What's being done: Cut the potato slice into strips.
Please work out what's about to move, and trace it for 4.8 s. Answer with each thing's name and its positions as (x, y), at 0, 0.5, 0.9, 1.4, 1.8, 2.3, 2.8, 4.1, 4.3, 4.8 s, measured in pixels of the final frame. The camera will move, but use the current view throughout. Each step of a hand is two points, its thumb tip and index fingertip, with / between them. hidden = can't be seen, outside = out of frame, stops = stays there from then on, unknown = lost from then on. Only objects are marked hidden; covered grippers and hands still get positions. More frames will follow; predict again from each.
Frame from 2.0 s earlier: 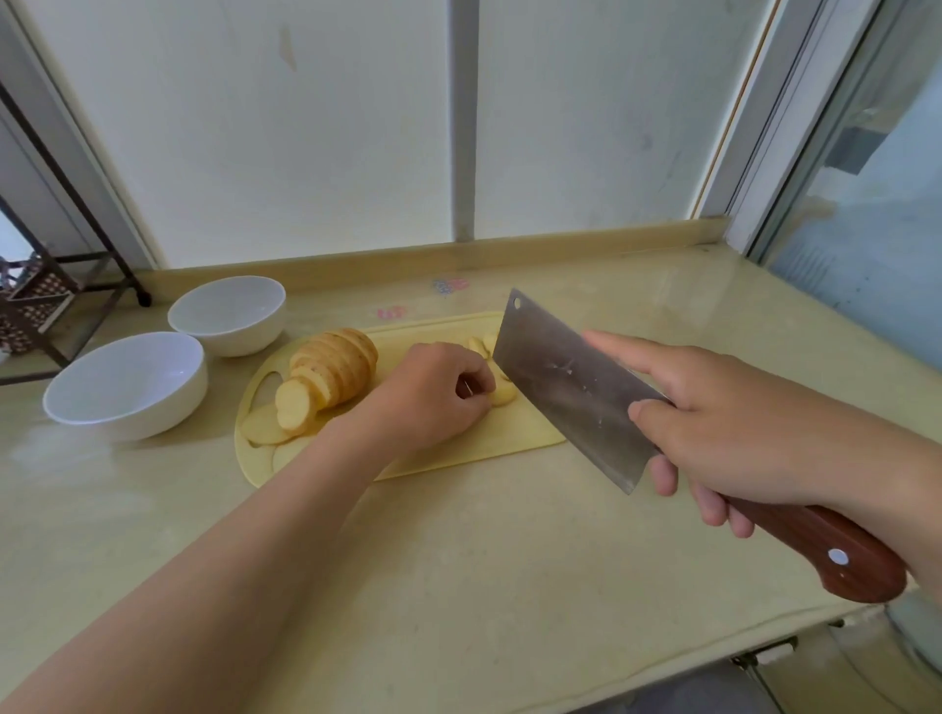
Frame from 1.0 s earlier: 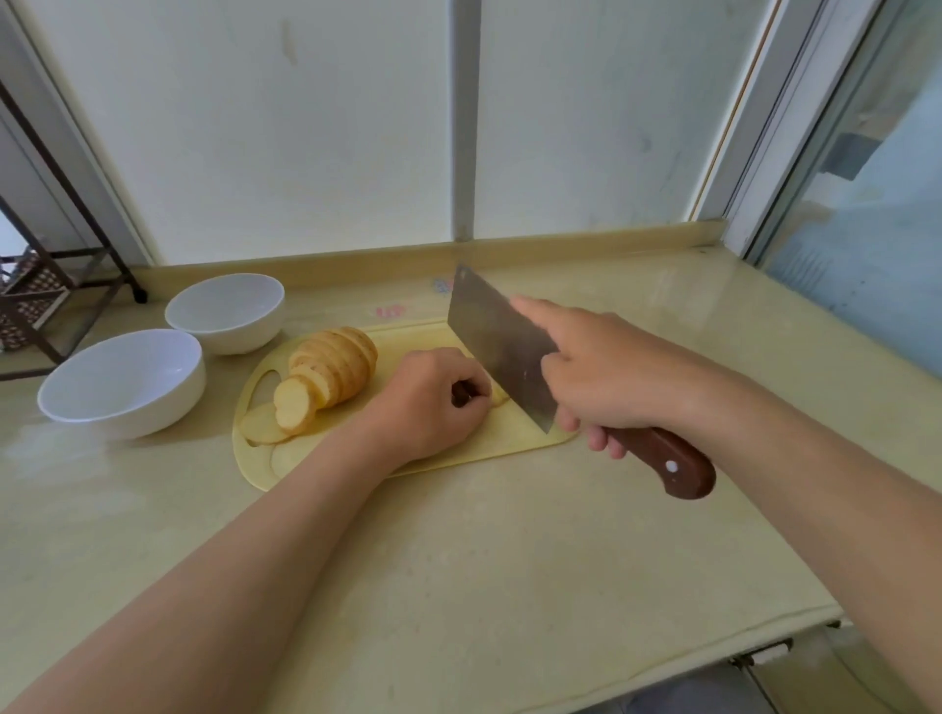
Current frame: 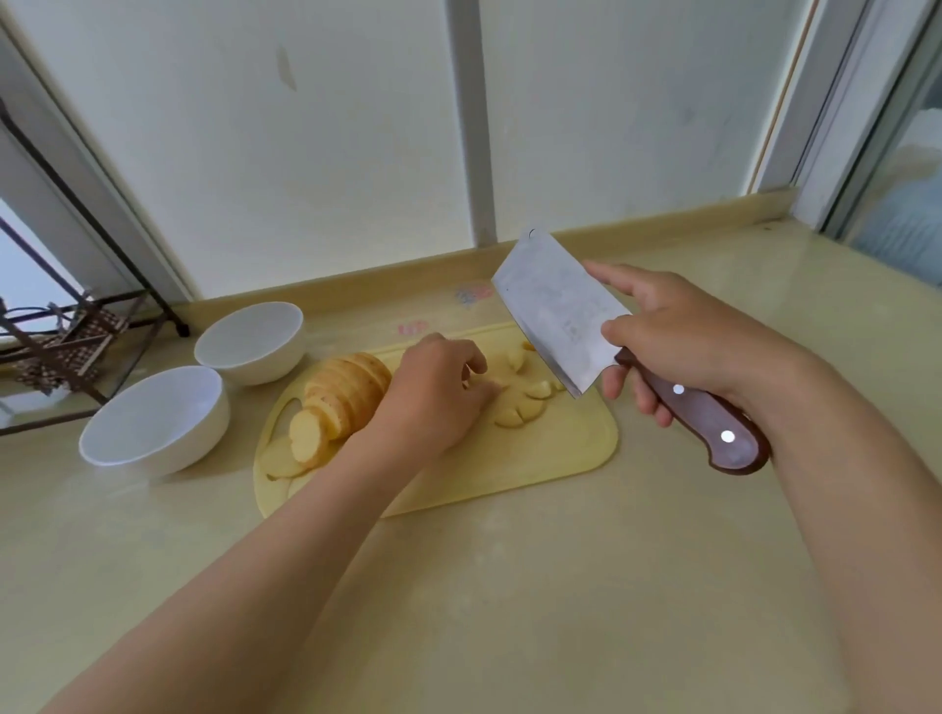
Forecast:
cleaver with brown wooden handle: (586, 325) (561, 365) (516, 412) (492, 425) (487, 364) (555, 412) (541, 395) (645, 378) (640, 384) (609, 386)
bunch of cut potato strips: (515, 389) (495, 408) (469, 415) (469, 415) (473, 414) (520, 367) (520, 367) (520, 367) (520, 367) (536, 352)
left hand: (493, 378)/(483, 366) (463, 403)/(459, 408) (442, 419)/(461, 420) (443, 414)/(465, 412) (447, 415)/(454, 407) (410, 402)/(408, 398) (408, 404)/(405, 399) (456, 418)/(458, 396) (490, 398)/(479, 354) (541, 350)/(518, 326)
right hand: (620, 331)/(580, 255) (601, 367)/(538, 282) (555, 407)/(465, 321) (532, 434)/(452, 338) (522, 363)/(463, 275) (589, 410)/(592, 427) (564, 381)/(580, 395) (669, 379)/(669, 392) (665, 396)/(663, 410) (633, 400)/(633, 411)

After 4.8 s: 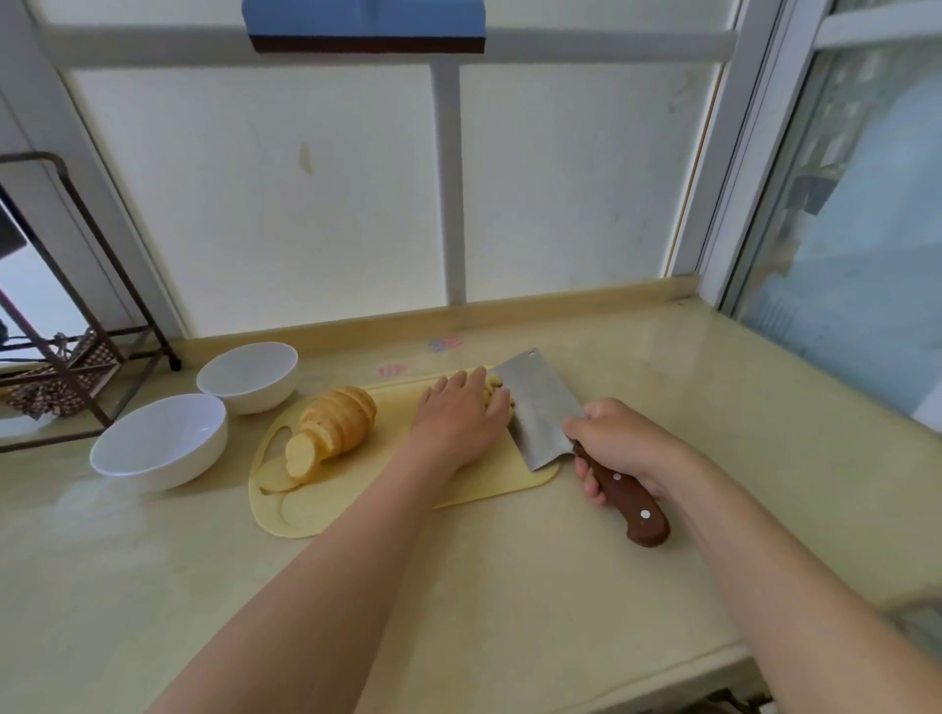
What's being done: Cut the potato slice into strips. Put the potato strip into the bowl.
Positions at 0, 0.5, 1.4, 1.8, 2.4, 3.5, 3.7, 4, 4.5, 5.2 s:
cleaver with brown wooden handle: (555, 420) (539, 428) (547, 432) (527, 413) (318, 359) (340, 345) (368, 329) (435, 346) (437, 379) (460, 362)
bunch of cut potato strips: (497, 392) hidden hidden hidden hidden (252, 384) stops
round potato slice: (300, 455) (300, 455) (300, 455) (300, 455) (300, 455) (300, 455) (300, 455) (300, 455) (337, 448) (393, 437)
left hand: (502, 390)/(483, 371) (509, 388)/(502, 396) (520, 369)/(524, 381) (496, 356)/(494, 376) (309, 308)/(321, 321) (238, 317)/(257, 314) (278, 315)/(291, 316) (369, 383)/(355, 359) (324, 447)/(288, 428) (411, 461)/(399, 415)
right hand: (573, 431)/(573, 439) (561, 441)/(559, 446) (562, 433)/(570, 439) (540, 412)/(549, 421) (337, 358)/(340, 365) (364, 343)/(365, 355) (393, 335)/(394, 343) (455, 360)/(459, 373) (454, 385)/(460, 397) (478, 370)/(485, 383)

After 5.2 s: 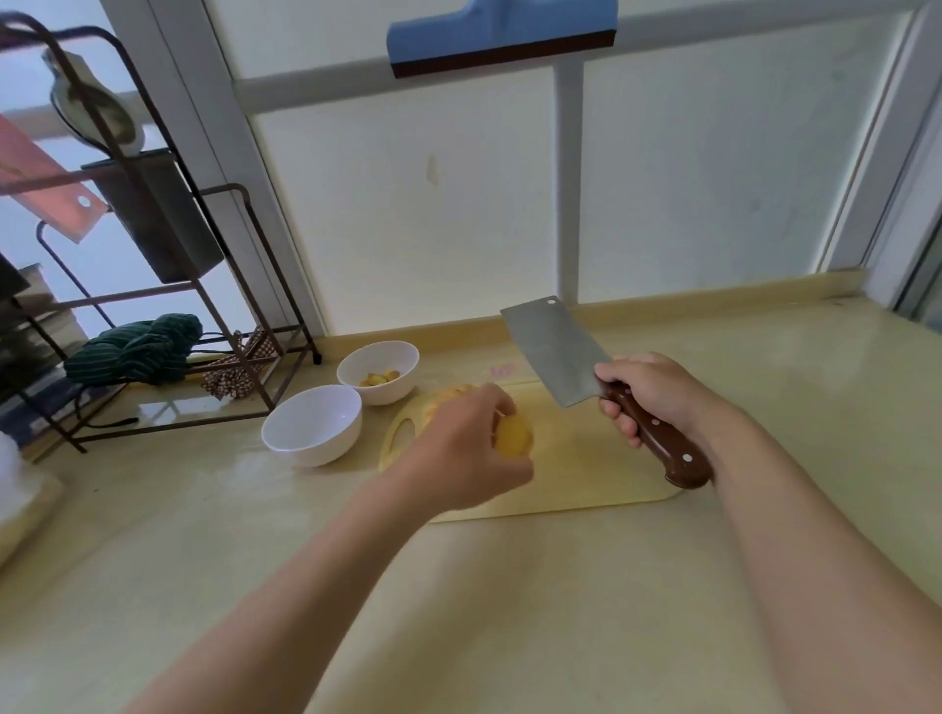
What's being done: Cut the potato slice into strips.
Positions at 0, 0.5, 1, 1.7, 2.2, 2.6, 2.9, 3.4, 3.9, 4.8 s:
cleaver with brown wooden handle: (577, 365) (637, 369) (632, 383) (615, 392) (598, 392) (605, 404) (602, 407) (604, 404) (605, 406) (595, 396)
round potato slice: (512, 436) (583, 438) stops
left hand: (529, 461)/(517, 415) (604, 441)/(560, 444) (589, 443)/(581, 443) (585, 439)/(600, 440) (589, 441)/(597, 443) (588, 438)/(598, 440) (586, 438)/(597, 440) (586, 434)/(594, 438) (583, 436)/(595, 440) (577, 442)/(584, 450)
right hand: (595, 373)/(604, 387) (660, 377)/(658, 383) (656, 387)/(652, 398) (639, 402)/(634, 401) (638, 394)/(608, 386) (641, 408)/(612, 391) (638, 415)/(559, 343) (640, 405)/(560, 342) (638, 412)/(558, 347) (635, 404)/(563, 335)

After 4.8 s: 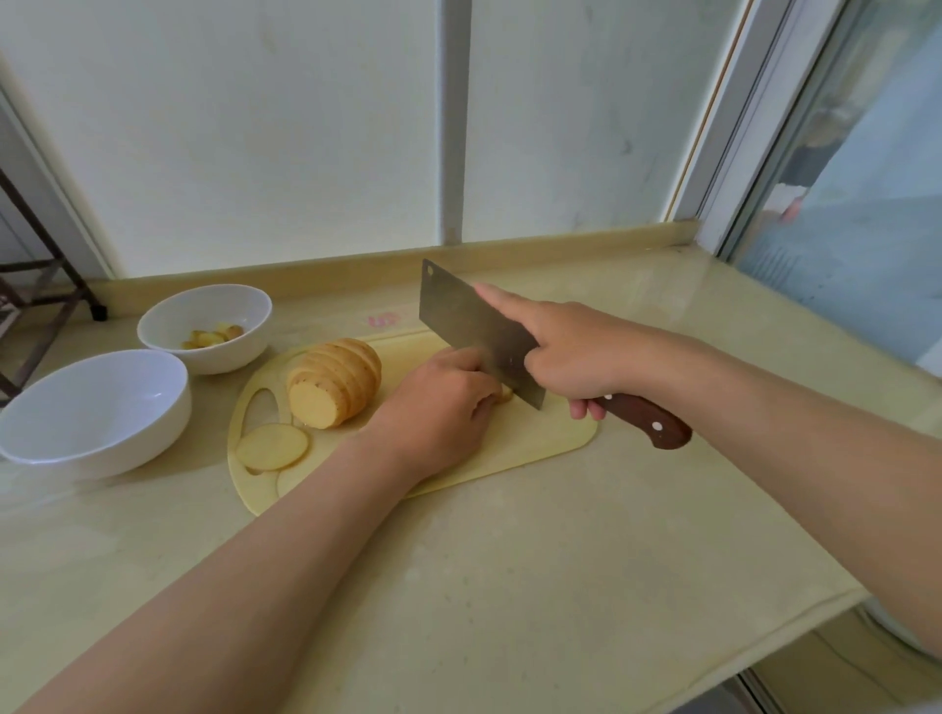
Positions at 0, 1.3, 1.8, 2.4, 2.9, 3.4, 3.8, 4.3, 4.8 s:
cleaver with brown wooden handle: (509, 343) (490, 348) (557, 329) (559, 363) (550, 363) (530, 357) (541, 357) (535, 374) (544, 382)
left hand: (489, 397)/(495, 405) (490, 389)/(496, 403) (478, 396)/(481, 397) (478, 389)/(488, 373) (482, 386)/(491, 361) (509, 390)/(484, 385) (497, 419)/(495, 422) (496, 414)/(504, 417) (488, 415)/(502, 414)
right hand: (554, 349)/(470, 273) (527, 357)/(445, 277) (593, 337)/(541, 253) (597, 367)/(542, 290) (590, 370)/(527, 288) (575, 356)/(498, 282) (583, 359)/(511, 278) (579, 377)/(495, 295) (594, 377)/(509, 298)

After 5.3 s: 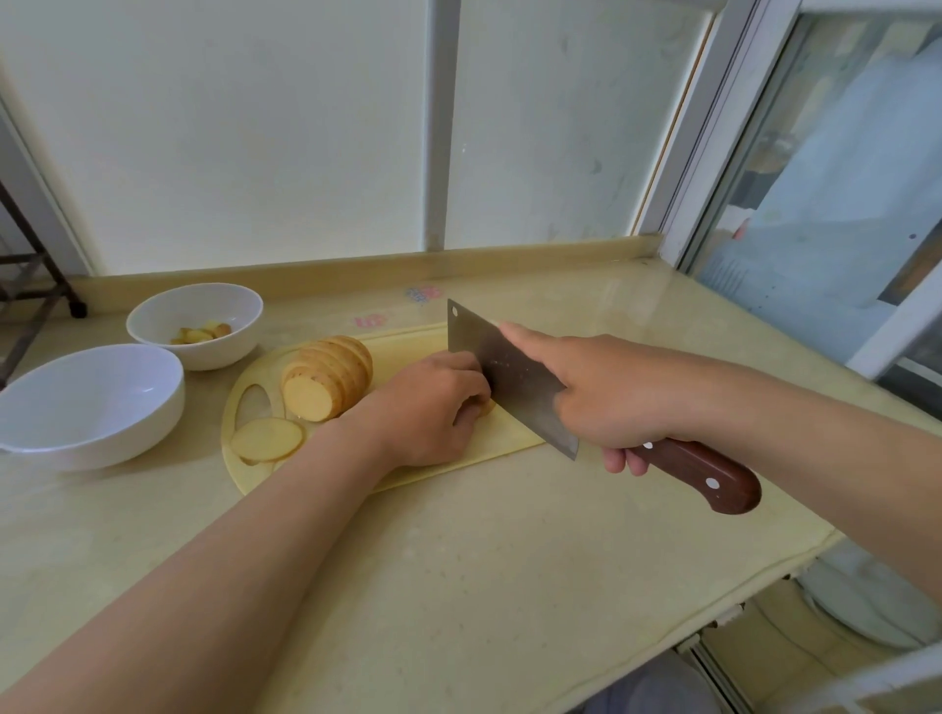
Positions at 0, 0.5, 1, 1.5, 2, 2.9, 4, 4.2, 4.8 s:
cleaver with brown wooden handle: (537, 387) (479, 351) (497, 368) (516, 389) (470, 357) (557, 384) (524, 405) stops
left hand: (476, 406)/(486, 408) (469, 412)/(486, 410) (461, 408)/(469, 420) (463, 407)/(469, 417) (462, 411)/(475, 415) (474, 405)/(471, 357) (469, 406)/(483, 379) (449, 394)/(472, 357) (459, 388)/(460, 383)
right hand: (576, 389)/(495, 312) (514, 372)/(460, 285) (544, 369)/(464, 286) (559, 391)/(477, 308) (504, 372)/(455, 288) (583, 406)/(566, 339) (547, 425)/(531, 358) stops

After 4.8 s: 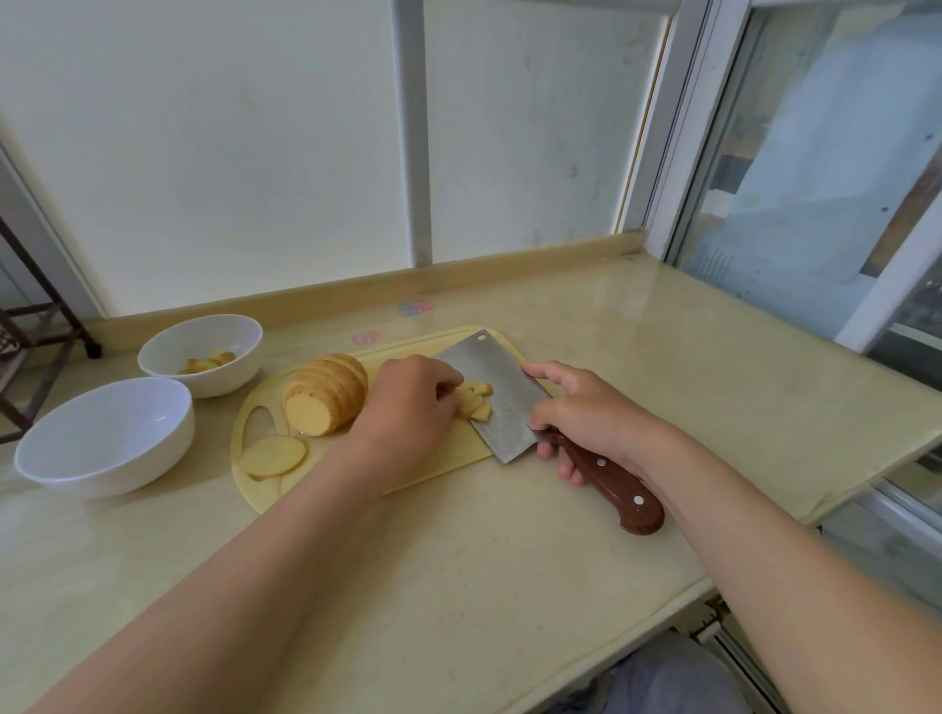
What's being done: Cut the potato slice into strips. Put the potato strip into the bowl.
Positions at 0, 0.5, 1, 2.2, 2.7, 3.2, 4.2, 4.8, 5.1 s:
cleaver with brown wooden handle: (514, 406) (515, 405) (513, 407) (349, 364) (250, 350) (269, 349) (292, 358) (413, 341) (433, 354)
round potato slice: (471, 400) (471, 399) (475, 400) (284, 349) (184, 337) (181, 317) hidden hidden (206, 350)
left hand: (451, 393)/(450, 388) (451, 398)/(449, 370) (437, 391)/(455, 376) (332, 352)/(296, 281) (247, 339)/(211, 293) (240, 320)/(202, 294) (208, 316)/(176, 302) (286, 337)/(288, 313) (305, 419)/(285, 384)
right hand: (536, 421)/(516, 364) (537, 422)/(519, 363) (537, 422)/(519, 364) (381, 358)/(344, 334) (292, 344)/(252, 327) (299, 339)/(268, 310) (326, 345)/(285, 317) (447, 348)/(417, 313) (466, 363)/(436, 331)

